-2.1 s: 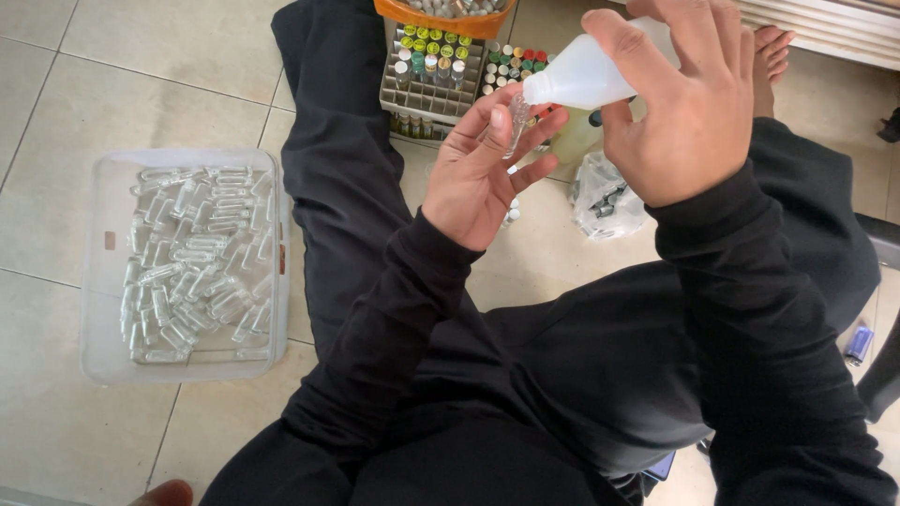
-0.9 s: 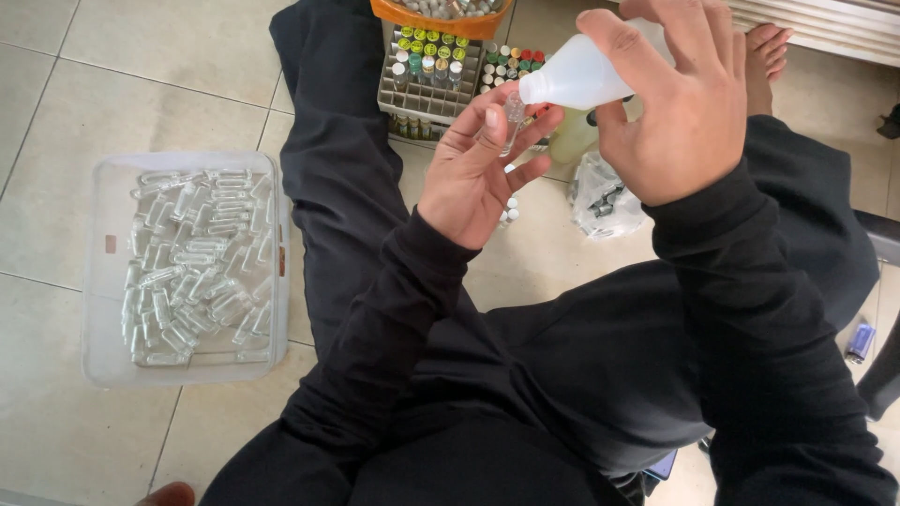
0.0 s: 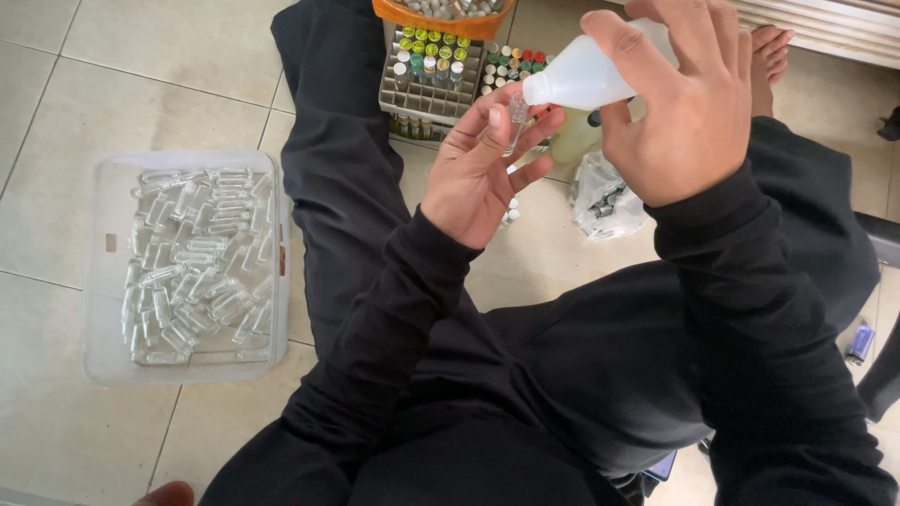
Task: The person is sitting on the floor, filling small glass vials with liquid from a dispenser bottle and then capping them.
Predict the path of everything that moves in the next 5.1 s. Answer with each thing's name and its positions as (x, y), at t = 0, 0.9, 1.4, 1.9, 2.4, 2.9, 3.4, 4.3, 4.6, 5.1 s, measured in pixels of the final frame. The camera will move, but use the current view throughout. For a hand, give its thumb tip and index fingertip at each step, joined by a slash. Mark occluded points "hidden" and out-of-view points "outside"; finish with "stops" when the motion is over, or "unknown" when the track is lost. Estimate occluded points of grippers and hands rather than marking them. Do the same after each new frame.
white plastic dispenser bottle: (596, 69) (585, 94) (565, 168) (555, 177) (549, 185) stops
small clear glass vial: (513, 126) (495, 132) (472, 148) (467, 154) (459, 157) (439, 156) (407, 162) (367, 141) (373, 145) (381, 149)
left hand: (501, 114)/(523, 92) (477, 113)/(516, 97) (450, 126)/(485, 120) (451, 137)/(476, 124) (438, 136)/(472, 131) (414, 124)/(452, 141) (397, 121)/(419, 155) (371, 108)/(374, 139) (376, 112)/(382, 139) (385, 116)/(387, 149)
right hand: (639, 90)/(595, 28) (547, 135)/(586, 74) (544, 192)/(571, 148) (543, 198)/(557, 159) (539, 204)/(552, 164) (563, 176)/(566, 139) (574, 70)/(575, 77) outside outside outside

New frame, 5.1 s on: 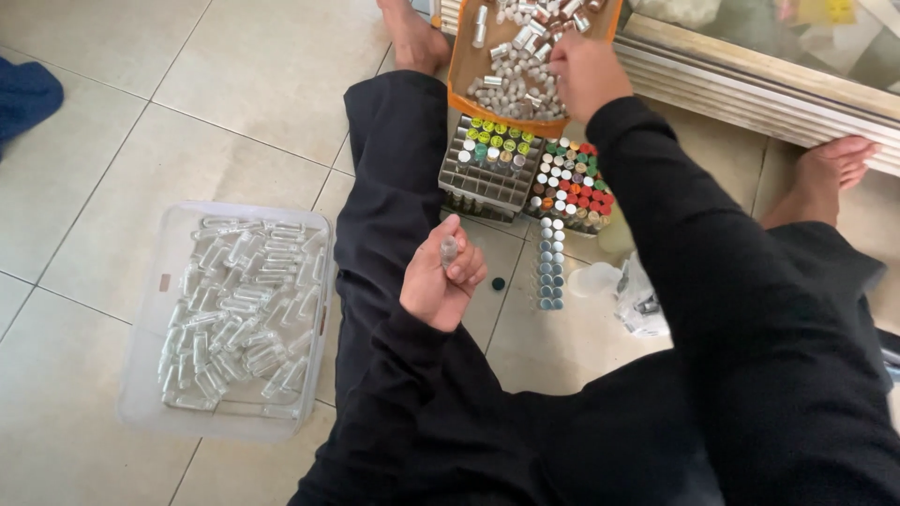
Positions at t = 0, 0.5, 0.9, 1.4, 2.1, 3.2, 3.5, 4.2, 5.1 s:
small clear glass vial: (449, 252) (480, 261) (498, 275) (491, 273) (486, 276) (497, 277) (516, 282) (538, 268) (540, 269)
small white roller stopper: hidden hidden (536, 283) (517, 289) (517, 288) (529, 279) (543, 280) (561, 264) (577, 275)
left hand: (456, 220)/(455, 253) (484, 226)/(482, 262) (501, 235)/(500, 280) (488, 235)/(501, 272) (471, 234)/(485, 275) (479, 229)/(499, 274) (499, 245)/(507, 281) (528, 248)/(532, 261) (547, 270)/(546, 255)
right hand: (557, 61)/(554, 69) (587, 132)/(560, 139) (546, 281)/(538, 278) (541, 276)/(531, 295) (533, 275)/(538, 304) (551, 291)/(546, 273) (549, 280)/(557, 293) (679, 296)/(674, 291) (674, 252)/(669, 244)

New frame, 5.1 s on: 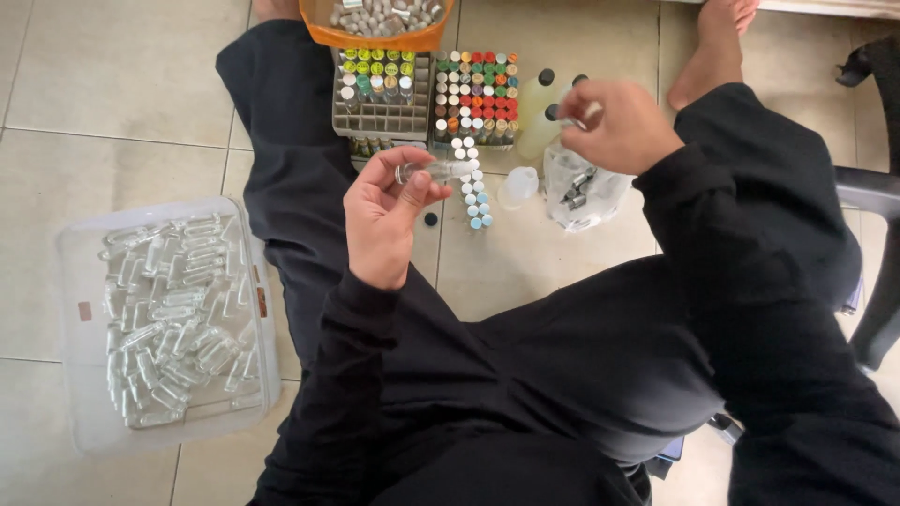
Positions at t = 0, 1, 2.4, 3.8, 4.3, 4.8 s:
small clear glass vial: (423, 173) (408, 167) (409, 167) (429, 176) (476, 119) (514, 87)
shiny silver cap: (586, 112) (447, 159) (447, 159) (444, 150) (512, 87) (565, 50)
left hand: (428, 171)/(428, 158) (425, 168)/(406, 148) (428, 174)/(410, 158) (330, 178)/(343, 106) (339, 168)/(328, 111) (296, 168)/(292, 128)
right hand: (568, 130)/(563, 124) (468, 150)/(458, 144) (470, 137)/(445, 128) (408, 195)/(397, 167) (456, 143)/(499, 26) (498, 97)/outside

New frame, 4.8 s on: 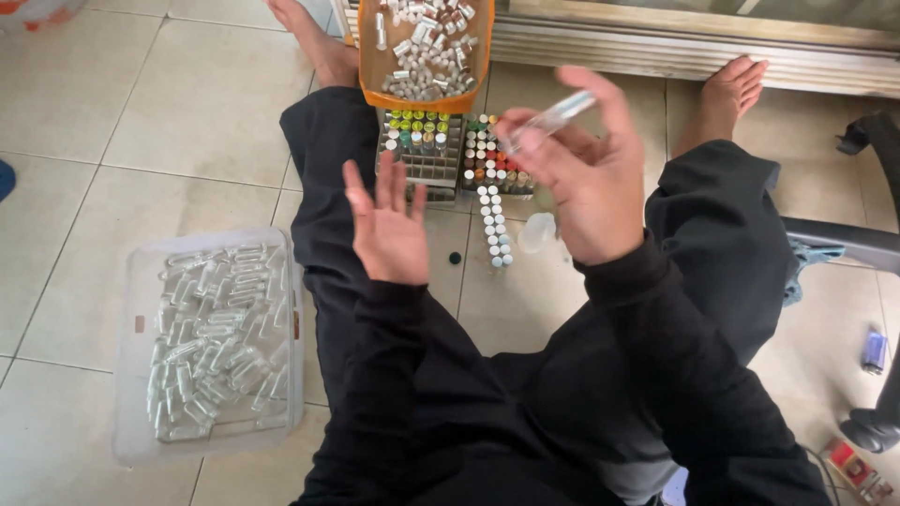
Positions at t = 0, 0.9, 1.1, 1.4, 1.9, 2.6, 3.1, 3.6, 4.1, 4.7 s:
small clear glass vial: (532, 132) (501, 160) (453, 200) (432, 225) (439, 211) (445, 221) (451, 198) (482, 183) (522, 167) (462, 210)
shiny silver cap: (572, 105) (534, 141) (466, 176) (444, 204) (452, 188) (462, 203) (464, 179) (506, 160) (564, 151) (478, 189)
left hand: (347, 195)/(345, 165) (363, 195)/(330, 167) (385, 200)/(347, 156) (389, 189)/(347, 147) (366, 185)/(352, 145) (385, 177)/(406, 143) (360, 184)/(370, 147) (365, 193)/(373, 160) (349, 191)/(369, 156) (393, 194)/(412, 158)
right hand: (519, 139)/(568, 67) (474, 170)/(523, 108) (436, 231)/(443, 162) (412, 240)/(431, 172) (417, 241)/(427, 175) (429, 239)/(447, 175) (429, 223)/(444, 162) (479, 186)/(484, 149) (519, 146)/(548, 133) (449, 220)/(464, 185)

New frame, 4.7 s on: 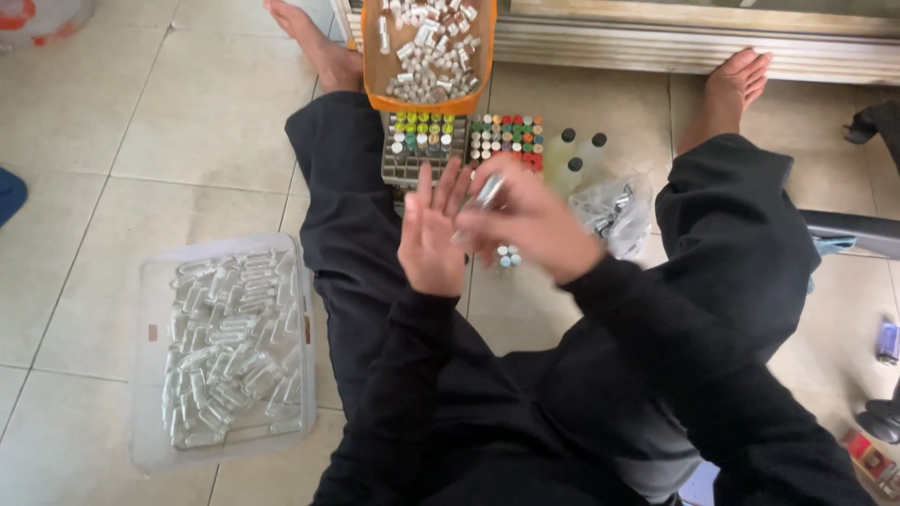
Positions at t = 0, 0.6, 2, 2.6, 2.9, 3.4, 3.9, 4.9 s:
small clear glass vial: (475, 209) (519, 162) (482, 193) (475, 221) (545, 169) (472, 220) (481, 200) (551, 143)
shiny silver cap: (491, 188) (562, 139) (503, 171) (493, 209) (578, 154) (493, 203) (503, 181) (591, 129)
left hand: (406, 195)/(422, 160) (385, 196)/(411, 168) (419, 185)/(430, 154) (418, 184)/(426, 156) (405, 188)/(412, 161) (405, 182)/(411, 149) (407, 182)/(414, 154) (386, 184)/(389, 156)
right hand: (463, 220)/(477, 184) (530, 145)/(542, 115) (471, 197)/(479, 167) (494, 198)/(497, 186) (529, 164)/(544, 148) (508, 190)/(502, 174) (461, 213)/(482, 177) (529, 149)/(551, 130)

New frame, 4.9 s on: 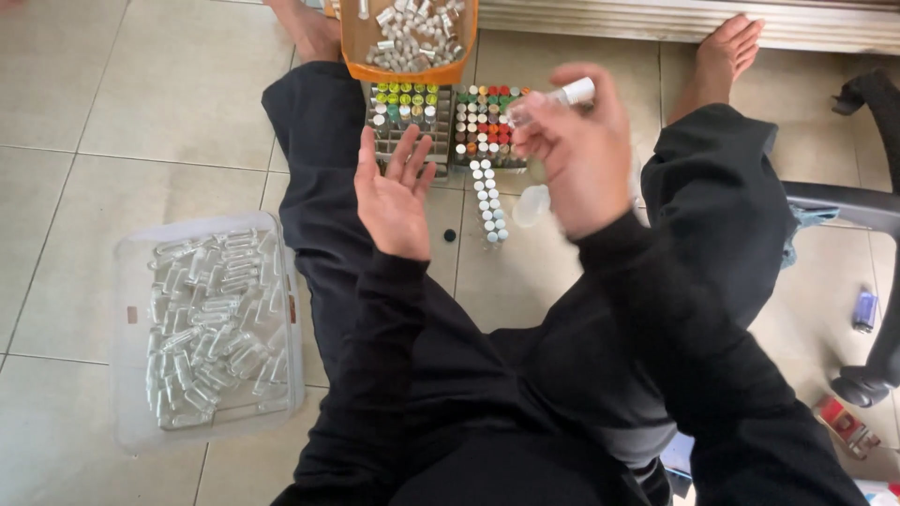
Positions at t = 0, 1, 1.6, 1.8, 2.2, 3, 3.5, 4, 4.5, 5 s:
small clear glass vial: (536, 108) (465, 188) (530, 123) (458, 196) (465, 195) (462, 191) (461, 171) (515, 127) (455, 192) (511, 132)
shiny silver cap: (577, 93) (481, 169) (572, 103) (479, 177) (488, 177) (483, 175) (482, 146) (555, 113) (469, 174) (542, 106)
left hand: (364, 156)/(369, 126) (406, 134)/(415, 104) (391, 146)/(400, 118) (413, 146)/(423, 115) (417, 141)/(436, 110) (433, 174)/(415, 107) (427, 178)/(380, 107) (424, 159)/(363, 124) (451, 168)/(384, 113) (429, 168)/(383, 119)
right hand: (513, 115)/(535, 94) (452, 187)/(470, 158) (523, 127)/(539, 94) (455, 191)/(468, 162) (459, 191)/(473, 159) (452, 185)/(465, 159) (448, 177)/(454, 139) (506, 122)/(519, 97) (444, 192)/(450, 154) (504, 142)/(509, 110)

